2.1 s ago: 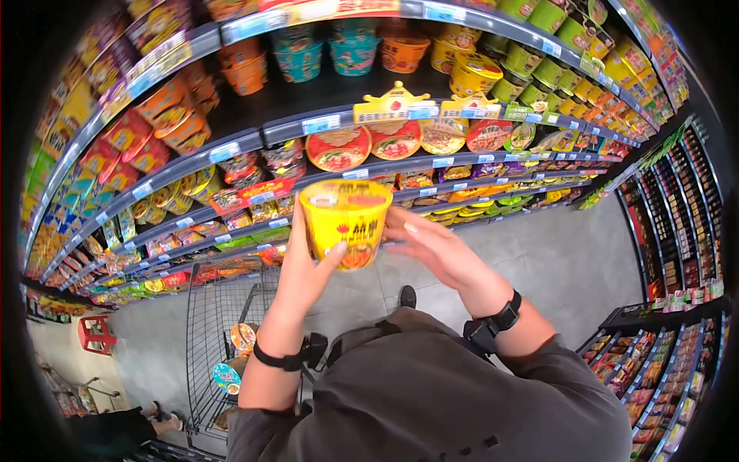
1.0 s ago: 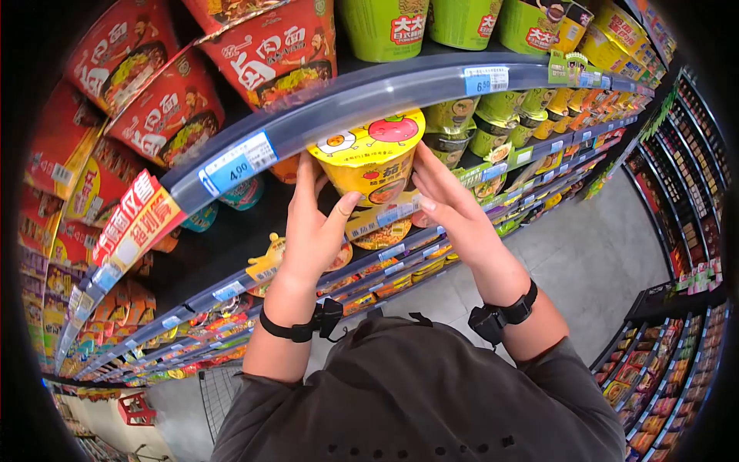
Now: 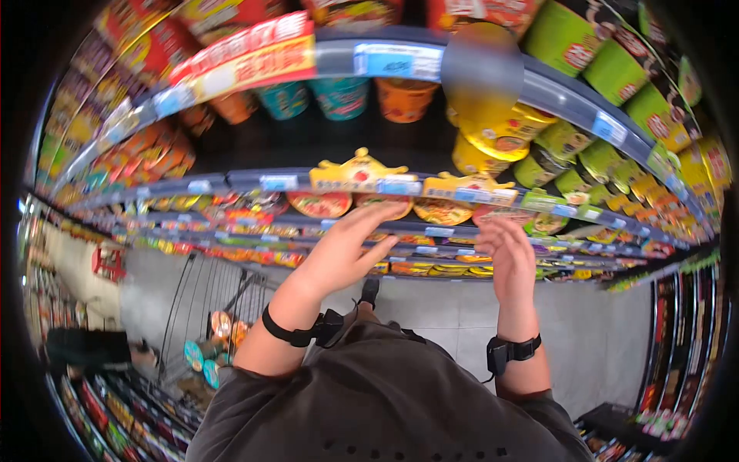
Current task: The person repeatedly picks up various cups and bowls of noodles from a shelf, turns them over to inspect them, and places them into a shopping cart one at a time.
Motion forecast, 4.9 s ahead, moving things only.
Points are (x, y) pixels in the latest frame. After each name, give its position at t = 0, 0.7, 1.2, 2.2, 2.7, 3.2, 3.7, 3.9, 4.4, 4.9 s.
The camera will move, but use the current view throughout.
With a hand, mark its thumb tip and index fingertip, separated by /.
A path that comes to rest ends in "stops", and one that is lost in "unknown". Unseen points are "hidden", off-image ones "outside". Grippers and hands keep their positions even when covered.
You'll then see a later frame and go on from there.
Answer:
teal noodle bowl: (212, 373) (212, 373) (212, 373) (217, 378) (198, 388) (191, 389) (232, 352) (270, 330) (287, 281) (225, 186)
left hand: (393, 241)/(404, 206) (177, 361)/(173, 348) (166, 412)/(164, 406) (210, 386)/(213, 386) (181, 395)/(185, 388) (186, 403)/(175, 373) (218, 367)/(212, 340) (252, 348)/(243, 319) (280, 314)/(267, 285) (217, 234)/(185, 193)
right hand: (509, 236)/(495, 217) (291, 320)/(286, 317) (193, 373)/(194, 371) (219, 372)/(226, 371) (200, 374)/(208, 371) (191, 368)/(194, 376) (240, 350)/(247, 340) (287, 335)/(293, 321) (311, 291)/(313, 266) (253, 230)/(253, 178)

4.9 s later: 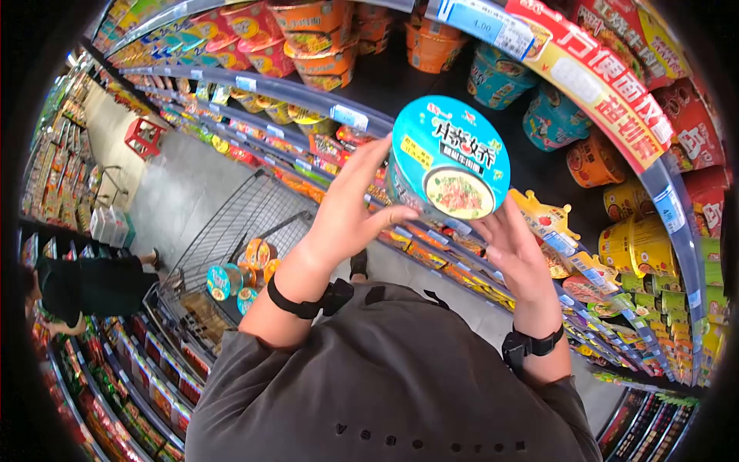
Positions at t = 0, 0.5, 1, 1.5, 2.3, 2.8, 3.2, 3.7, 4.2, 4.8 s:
teal noodle bowl: (448, 162) (415, 67) (458, 93) (474, 116) stops
teal noodle bowl: (222, 281) (222, 281) (222, 281) (222, 281) (222, 281) (222, 281) (221, 282) (229, 292) (304, 294) (446, 332)
left hand: (413, 216)/(395, 138) (391, 96)/(377, 54) (420, 115)/(417, 77) (438, 142)/(433, 99) (205, 334)/(199, 324) (194, 327)/(190, 320) (212, 298)/(208, 293) (204, 299)/(202, 289) (258, 301)/(260, 272) (429, 364)/(455, 313)
right hand: (489, 251)/(494, 181) (440, 117)/(458, 79) (477, 135)/(494, 108) (506, 161)/(516, 133) (361, 262)/(349, 256) (228, 279)/(233, 277) (204, 283)/(212, 276) (223, 284)/(233, 276) (318, 298)/(317, 291) (484, 348)/(473, 337)

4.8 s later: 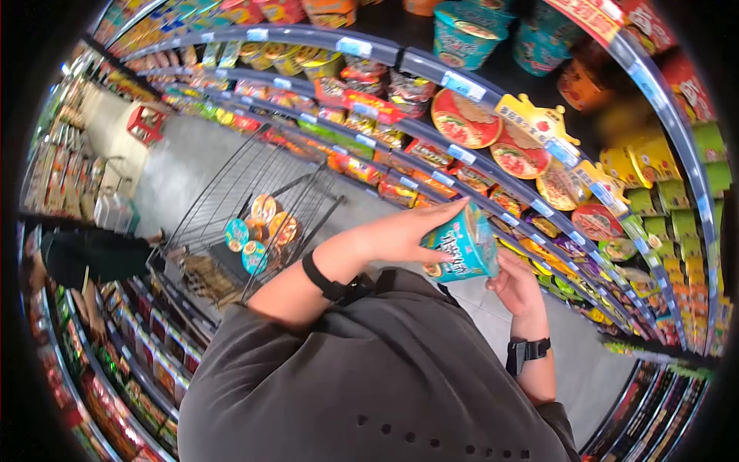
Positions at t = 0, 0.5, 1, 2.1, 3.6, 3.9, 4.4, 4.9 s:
teal noodle bowl: (460, 245) (420, 230) (416, 217) (505, 185) (547, 79) (541, 76) stops
left hand: (446, 260)/(467, 195) (405, 252)/(402, 184) (400, 237)/(392, 166) (476, 197)/(487, 144) (538, 85)/(522, 44) (522, 86)/(519, 49) (504, 88)/(509, 58) (404, 158)/(411, 134)
right hand: (502, 256)/(488, 249) (471, 231)/(452, 227) (467, 218)/(447, 214) (548, 223)/(531, 197) (579, 95)/(575, 84) (578, 80)/(564, 80) (578, 78)/(565, 78) (571, 201)/(553, 191)

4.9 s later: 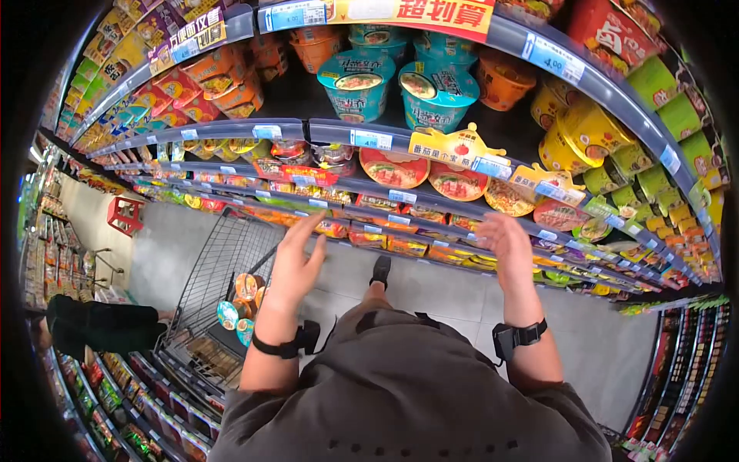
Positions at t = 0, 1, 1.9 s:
left hand: (322, 239)/(322, 214) (197, 356)/(192, 348) (233, 340)/(238, 341)
right hand: (508, 220)/(487, 215) (257, 297)/(259, 299) (234, 328)/(243, 324)

